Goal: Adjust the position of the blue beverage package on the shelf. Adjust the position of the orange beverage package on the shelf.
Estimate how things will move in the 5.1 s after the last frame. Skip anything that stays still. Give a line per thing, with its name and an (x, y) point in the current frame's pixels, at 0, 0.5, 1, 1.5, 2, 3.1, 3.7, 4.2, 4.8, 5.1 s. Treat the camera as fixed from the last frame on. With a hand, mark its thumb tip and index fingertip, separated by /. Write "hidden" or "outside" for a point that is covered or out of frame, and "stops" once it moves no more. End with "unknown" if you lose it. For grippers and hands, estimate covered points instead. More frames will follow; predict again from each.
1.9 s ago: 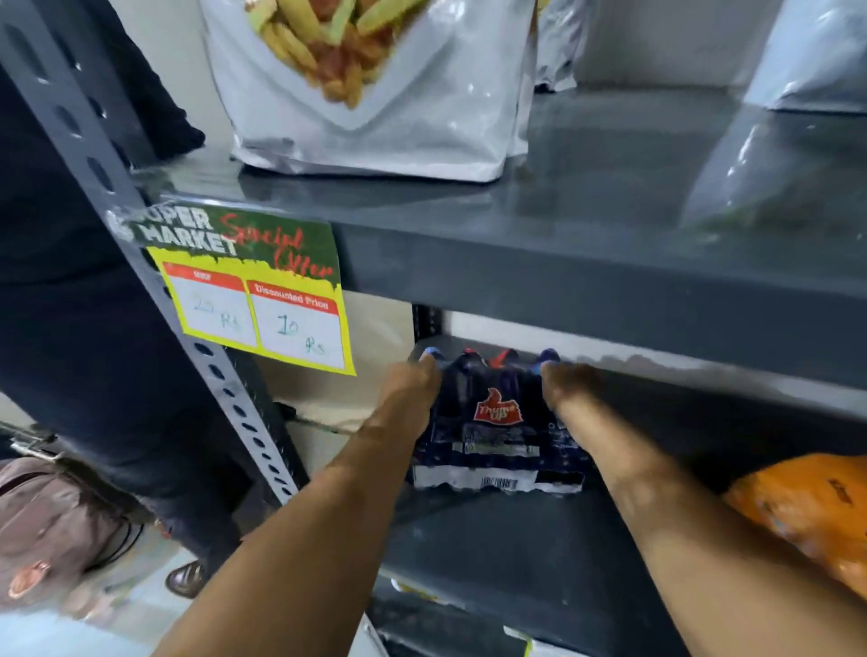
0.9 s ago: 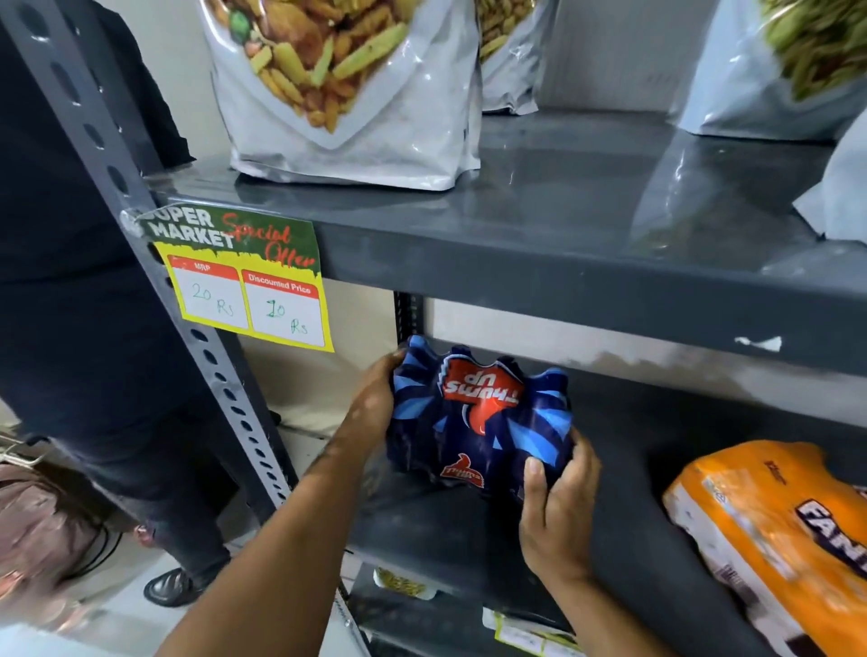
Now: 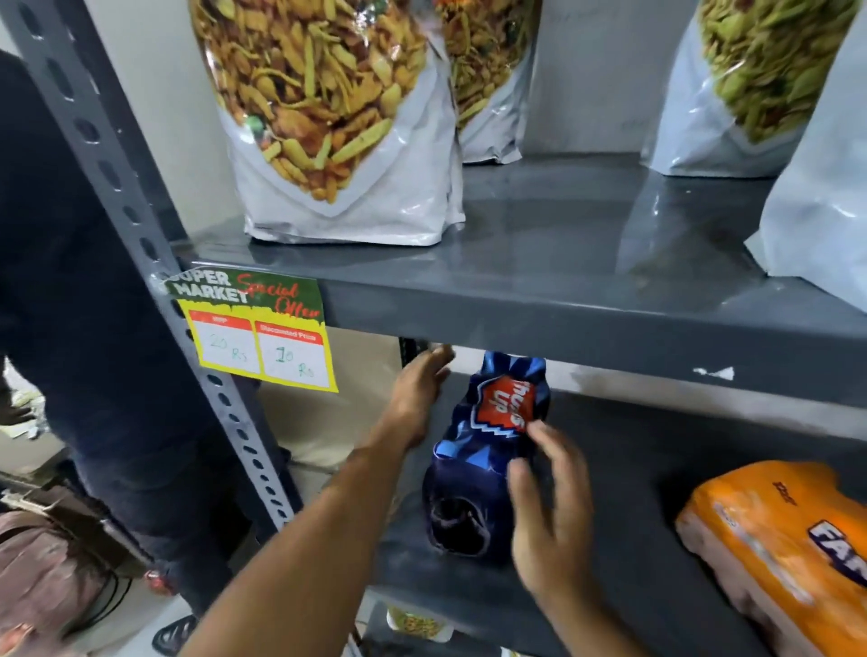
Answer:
blue Thums Up bottle pack: (488, 454) (485, 458) (490, 443) (474, 467) (455, 486) (386, 472) stops
orange Fanta bottle pack: (793, 549) (793, 549) (793, 549) (793, 549) (793, 549) outside (791, 532) (820, 541) (848, 554) (841, 557)
left hand: (445, 361)/(460, 354) (462, 360)/(472, 360) (419, 390)/(419, 400) (375, 439)/(397, 450) (353, 472)/(363, 470) (840, 550)/(750, 510) (727, 535)/(736, 520) outside/(845, 614) (727, 473)/(704, 456) (746, 483)/(730, 482)
right hand: (520, 457)/(527, 425) (528, 460)/(506, 464) (555, 402)/(547, 410) (569, 445)/(539, 435) (553, 464)/(529, 454) outside outside/(862, 551) (768, 403)/(734, 394) outside outside

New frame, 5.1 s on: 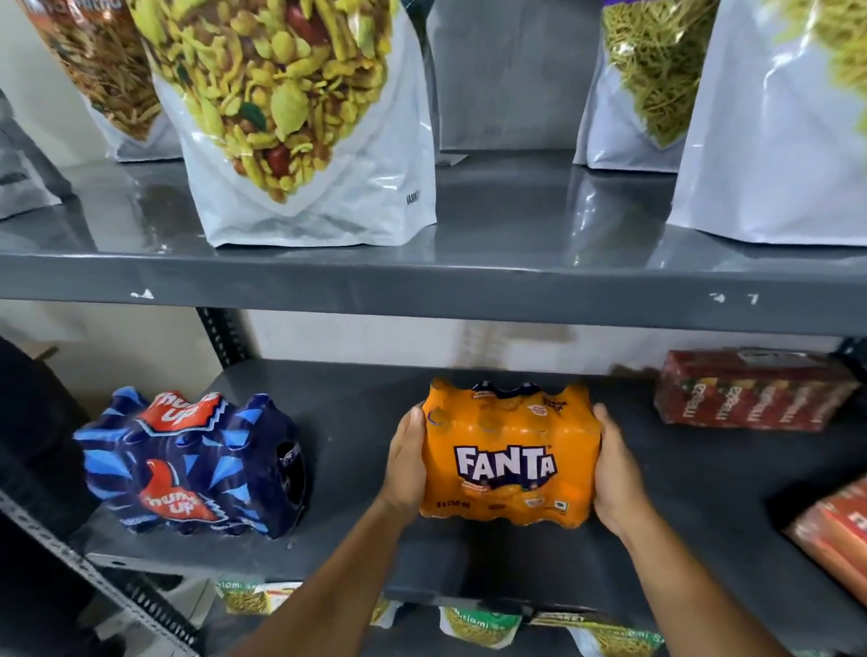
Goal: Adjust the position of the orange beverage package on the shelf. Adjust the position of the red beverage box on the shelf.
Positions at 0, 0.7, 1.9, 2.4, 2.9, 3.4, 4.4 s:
orange Fanta bottle pack: (508, 455) (481, 491) (546, 504) stops
red Maaza juice carton pack: (834, 535) (834, 535) outside (860, 506) (806, 474) (794, 465) (812, 524)
left hand: (421, 407)/(445, 414) (376, 438)/(415, 450) outside outside (813, 465)/(818, 484) (780, 448)/(775, 447) (788, 510)/(794, 498)
right hand: (595, 405)/(554, 413) (584, 443)/(550, 438) outside outside outside outside outside

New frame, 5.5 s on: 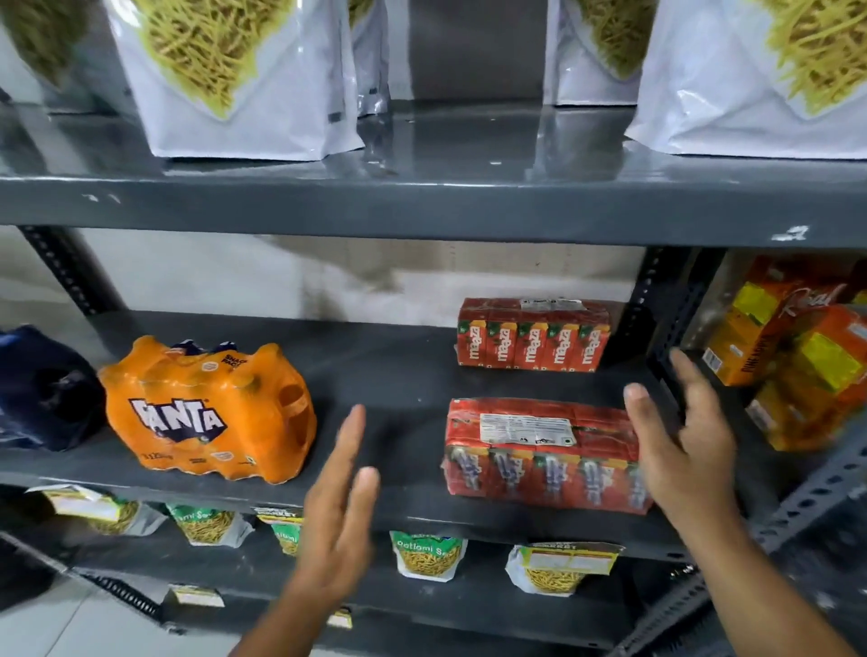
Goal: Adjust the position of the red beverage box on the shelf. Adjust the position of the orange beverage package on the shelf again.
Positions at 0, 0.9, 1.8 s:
orange Fanta bottle pack: (207, 410) (194, 411) outside
left hand: (368, 462)/(357, 410) (102, 371)/(178, 390) outside
right hand: (640, 387)/(675, 345) (288, 399)/(291, 380) outside

